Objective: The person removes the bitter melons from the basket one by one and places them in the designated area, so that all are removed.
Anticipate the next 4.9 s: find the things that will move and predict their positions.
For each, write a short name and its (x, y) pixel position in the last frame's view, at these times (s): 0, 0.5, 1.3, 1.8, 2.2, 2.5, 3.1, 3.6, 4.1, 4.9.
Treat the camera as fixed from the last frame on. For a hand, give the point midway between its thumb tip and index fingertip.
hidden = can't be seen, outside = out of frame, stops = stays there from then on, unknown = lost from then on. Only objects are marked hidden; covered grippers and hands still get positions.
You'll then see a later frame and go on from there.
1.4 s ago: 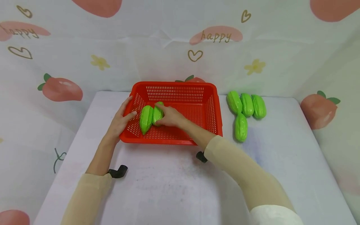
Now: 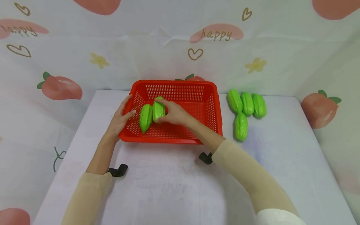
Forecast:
green bitter melon: (159, 110) (165, 106) (175, 102) (182, 101) (191, 100) (199, 100) (211, 101) (223, 104) (236, 111) (253, 122)
right hand: (153, 110) (158, 106) (169, 102) (176, 101) (186, 100) (195, 99) (208, 100) (221, 102) (235, 109) (253, 121)

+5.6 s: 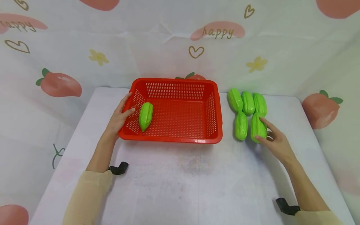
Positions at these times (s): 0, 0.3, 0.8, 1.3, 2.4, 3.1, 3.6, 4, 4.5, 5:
right hand: (258, 127) (256, 128) (254, 128) (255, 127) (250, 120) (238, 116) (227, 106) (214, 99) (198, 91) (180, 89)

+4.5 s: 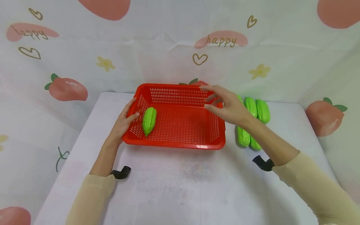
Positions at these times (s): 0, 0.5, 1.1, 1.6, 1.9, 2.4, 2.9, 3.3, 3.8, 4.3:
right hand: (201, 97) (183, 94) (170, 90) (159, 92) (151, 96) (149, 100) (148, 108) (148, 112) (149, 115) (149, 119)

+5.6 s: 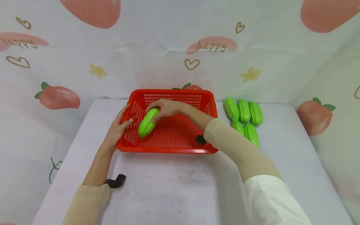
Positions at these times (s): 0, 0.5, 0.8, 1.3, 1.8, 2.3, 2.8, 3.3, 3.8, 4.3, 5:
green bitter melon: (148, 122) (154, 114) (158, 112) (165, 113) (184, 112) (205, 110) (222, 114) (240, 122) (257, 130) (265, 134) (270, 137)
right hand: (146, 119) (152, 110) (156, 107) (165, 107) (183, 105) (206, 101) (225, 105) (242, 111) (261, 121) (269, 124) (272, 125)

